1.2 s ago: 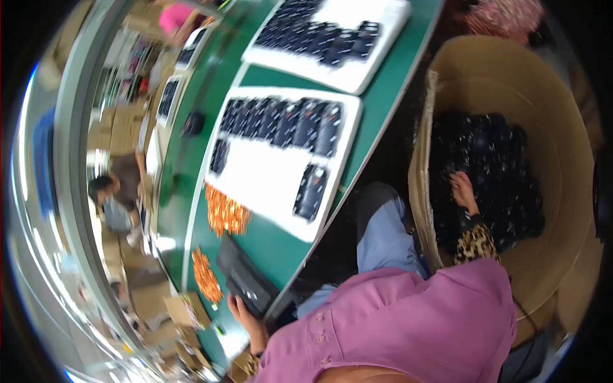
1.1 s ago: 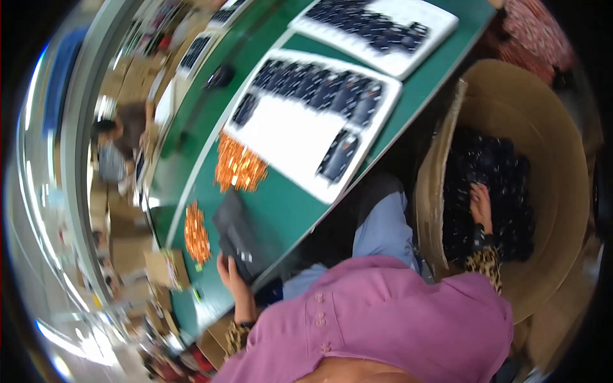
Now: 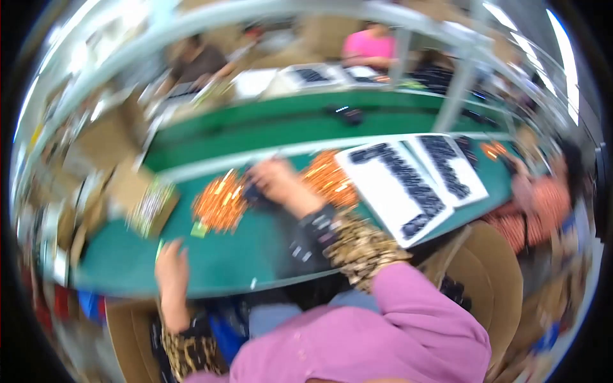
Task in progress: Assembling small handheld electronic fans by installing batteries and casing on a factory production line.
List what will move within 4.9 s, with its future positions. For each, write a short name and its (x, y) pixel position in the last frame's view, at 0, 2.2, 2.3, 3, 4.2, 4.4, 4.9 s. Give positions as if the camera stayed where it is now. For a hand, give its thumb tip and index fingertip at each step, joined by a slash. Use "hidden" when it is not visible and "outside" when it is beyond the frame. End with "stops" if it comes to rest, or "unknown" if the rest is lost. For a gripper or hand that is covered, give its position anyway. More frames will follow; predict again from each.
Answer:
round black fan head with wired circuit board: hidden (267, 219) (268, 223) hidden (264, 224) (256, 230) (235, 243)
round black fan head with wired circuit board: (261, 191) (309, 181) stops
green cylindrical battery: (159, 250) (324, 248) (324, 247) (305, 240) (310, 255) (317, 254) (269, 273)
left hand: (185, 251)/(180, 241) (257, 169)/(267, 165) (262, 176)/(271, 169) (292, 213)/(296, 204) (292, 224)/(295, 218) (293, 227)/(296, 223) (254, 242)/(245, 217)
right hand: (259, 167)/(253, 168) (318, 220)/(312, 225) (317, 219)/(311, 224) (304, 215)/(297, 226) (302, 221)/(295, 233) (303, 224)/(299, 235) (240, 251)/(239, 264)

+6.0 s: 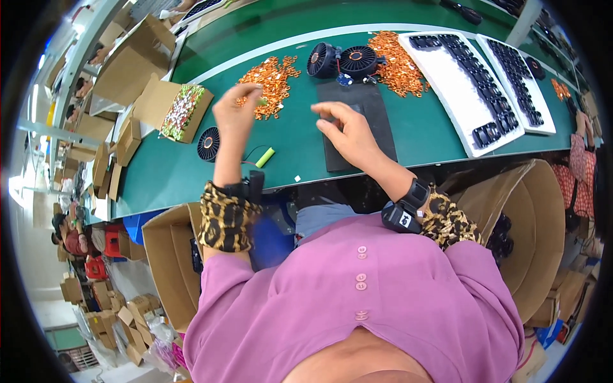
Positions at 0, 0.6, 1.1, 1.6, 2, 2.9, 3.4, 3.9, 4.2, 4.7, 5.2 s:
round black fan head with wired circuit board: (323, 60) (323, 60) (323, 63) (323, 65) (323, 64) (326, 76) (310, 60) stops
green cylindrical battery: (259, 101) (376, 119) (366, 120) (361, 119) (363, 120) (353, 120) (312, 107) stops
left hand: (261, 91)/(260, 87) (339, 84)/(348, 75) (341, 74)/(340, 70) (339, 88)/(344, 78) (341, 91)/(346, 79) (329, 94)/(336, 53) (298, 63)/(317, 44) (164, 133)/(162, 132) (155, 130)/(155, 128) (157, 114)/(158, 116) (353, 112)/(356, 103)
right hand: (323, 124)/(317, 112) (384, 92)/(372, 96) (361, 92)/(353, 97) (344, 89)/(341, 98) (346, 90)/(342, 99) (335, 90)/(331, 101) (326, 123)/(322, 99) (357, 150)/(352, 132) (351, 154)/(348, 138) (339, 154)/(338, 139) (361, 123)/(367, 85)

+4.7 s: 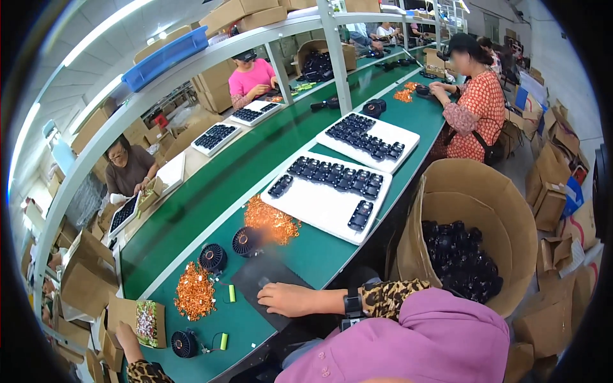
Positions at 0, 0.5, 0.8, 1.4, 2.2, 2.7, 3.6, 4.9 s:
round black fan head with wired circuit board: (248, 241) (248, 241) (248, 241) (236, 241) (244, 243) (244, 243) (243, 248) (243, 248)
green cylindrical battery: hidden (281, 297) (310, 279) (298, 262) (278, 265) (279, 269) (294, 258) (294, 258)
left hand: (127, 326)/(128, 327) (253, 284)/(250, 277) (248, 256)/(254, 248) (248, 242)/(247, 230) (249, 249)/(251, 242) (249, 252)/(249, 244) (279, 308)/(270, 293) (187, 369)/(184, 374)
right hand: (271, 312)/(263, 303) (263, 287)/(251, 261) (291, 265)/(290, 271) (277, 246)/(277, 253) (256, 244)/(258, 254) (258, 245)/(258, 255) (347, 229)/(353, 223) (329, 229)/(327, 227)

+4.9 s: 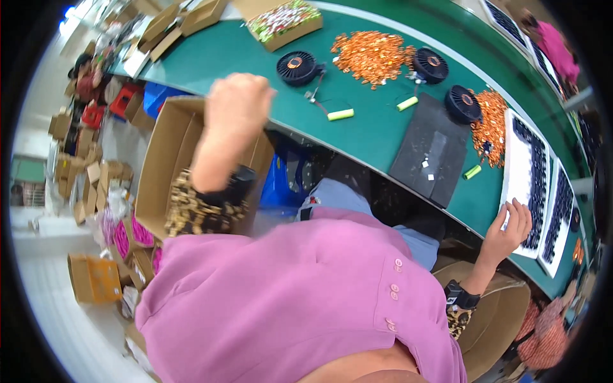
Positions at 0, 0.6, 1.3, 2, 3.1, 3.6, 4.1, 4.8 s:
black plastic handle casing: hidden hidden (183, 84) hidden (447, 135) (447, 139) (446, 143) (415, 125)
black plastic handle casing: hidden hidden hidden (379, 53) (342, 96) stops
black plastic handle casings: hidden (203, 166) (190, 88) (390, 94) stops
left hand: (267, 91)/(255, 91) (226, 162)/(223, 159) (201, 91)/(197, 79) (392, 63)/(373, 53) (442, 101)/(461, 114) (443, 104)/(460, 115) (448, 109)/(462, 120) (434, 114)/(429, 102)
right hand: (508, 209)/(510, 205) (490, 183)/(492, 178) (495, 199)/(498, 195) (490, 202)/(493, 199) (442, 155)/(448, 151) (451, 155)/(459, 153) (450, 154)/(456, 152) (445, 105)/(457, 68)

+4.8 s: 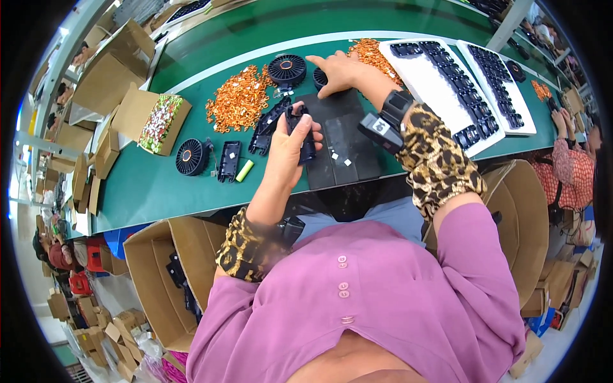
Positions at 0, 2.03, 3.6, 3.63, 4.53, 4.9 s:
round black fan head with wired circuit board: (328, 78) (367, 109) (326, 97) stops
green cylindrical battery: hidden (344, 194) (344, 192) (345, 190) (364, 167) (373, 154)
black plastic handle casing: (302, 134) (355, 164) (337, 141) stops
left hand: (306, 115)/(301, 105) (369, 147)/(368, 140) (341, 170)/(333, 119) (341, 170)/(333, 119) (332, 133)/(329, 127) (326, 137)/(324, 124)
right hand: (323, 92)/(311, 53) (356, 95)/(366, 80) (355, 187)/(350, 181) (356, 187)/(350, 180) (348, 123)/(352, 119) (353, 124)/(356, 120)

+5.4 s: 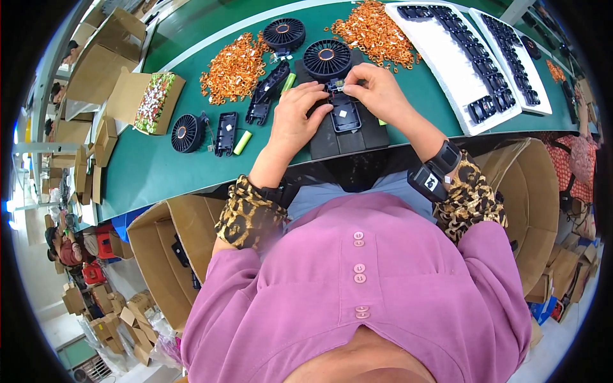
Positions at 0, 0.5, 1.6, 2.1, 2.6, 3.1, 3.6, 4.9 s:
green cylindrical battery: (382, 121) (382, 121) (396, 95) (398, 105) (395, 108) (381, 106) (350, 111) (343, 96)
left hand: (330, 108)/(327, 96) (330, 109)/(323, 99) (328, 96)/(336, 91) (317, 103)/(335, 93) (326, 109)/(346, 91) (341, 107)/(348, 100) (337, 100)/(338, 98) (325, 108)/(333, 97)
right hand: (347, 90)/(352, 89) (346, 92)/(349, 88) (373, 104)/(372, 92) (373, 106)/(372, 95) (359, 126)/(367, 101) (372, 120)/(364, 108) (359, 119)/(356, 104) (346, 125)/(343, 108)

